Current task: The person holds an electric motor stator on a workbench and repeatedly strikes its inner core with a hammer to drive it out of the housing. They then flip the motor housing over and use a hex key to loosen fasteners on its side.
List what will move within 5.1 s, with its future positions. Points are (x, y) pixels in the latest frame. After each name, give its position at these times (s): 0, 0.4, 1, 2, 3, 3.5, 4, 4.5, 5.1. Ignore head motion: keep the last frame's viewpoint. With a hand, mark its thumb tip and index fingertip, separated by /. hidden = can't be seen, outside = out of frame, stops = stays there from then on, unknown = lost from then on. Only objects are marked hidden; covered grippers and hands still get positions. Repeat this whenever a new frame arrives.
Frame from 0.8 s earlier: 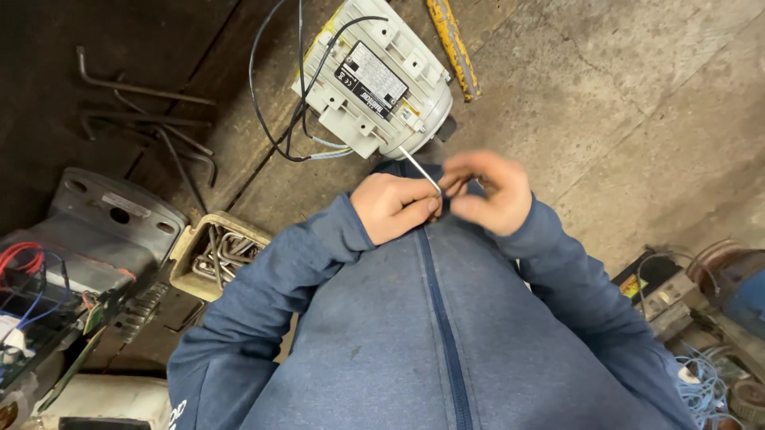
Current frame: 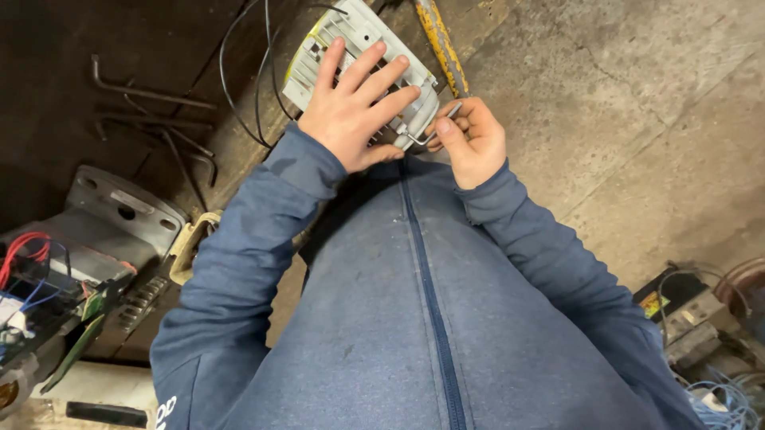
grey finned electric motor housing: (361, 74) (369, 68) (369, 69) (373, 63) (369, 77) (376, 75) (377, 84) (378, 91) (378, 100)
silver hex key: (435, 129) (452, 122) (443, 117) (451, 112) (451, 81) (444, 108) (429, 136) (431, 134) (460, 137)
left hand: (392, 157)/(413, 91) (417, 130)/(428, 78) (407, 131)/(423, 101) (419, 124)/(432, 98) (409, 125)/(413, 48) (409, 119)/(422, 40) (409, 128)/(421, 56) (408, 135)/(422, 63) (396, 154)/(417, 94)
right hand: (443, 120)/(443, 115) (452, 115)/(458, 109) (439, 119)/(448, 110) (462, 98)/(454, 99) (447, 54)/(448, 83) (429, 110)/(449, 103) (438, 156)/(451, 126) (428, 149)/(437, 134) (454, 142)/(463, 138)

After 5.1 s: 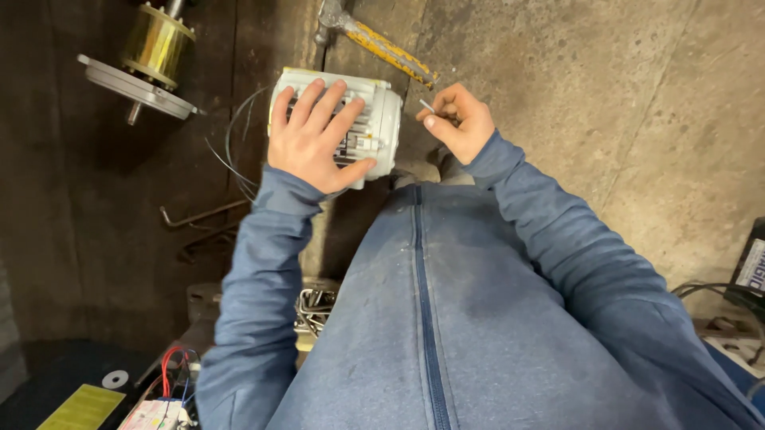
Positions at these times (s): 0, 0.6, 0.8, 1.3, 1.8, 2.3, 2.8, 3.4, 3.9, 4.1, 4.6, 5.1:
grey finned electric motor housing: (336, 123) (352, 119) (358, 116) (363, 110) (364, 110) (364, 109) (362, 110) stops
silver hex key: (433, 111) (409, 139) (412, 137) (413, 138) (416, 128) (414, 128) (411, 134) stops
left hand: (371, 158)/(357, 101) (357, 120)/(348, 81) (358, 117)/(351, 80) (357, 111)/(351, 82) (357, 108)/(351, 82) (356, 106)/(350, 81) (354, 107)/(348, 83) (351, 108)/(347, 84) stops
right hand: (429, 118)/(436, 110) (417, 147)/(419, 137) (420, 143)/(424, 135) (423, 147)/(424, 139) (416, 132)/(421, 119) (412, 132)/(420, 122) (409, 140)/(419, 127) (410, 155)/(414, 137) (409, 156)/(413, 136) (409, 154)/(413, 135) (412, 156)/(414, 136) (414, 148)/(415, 136)

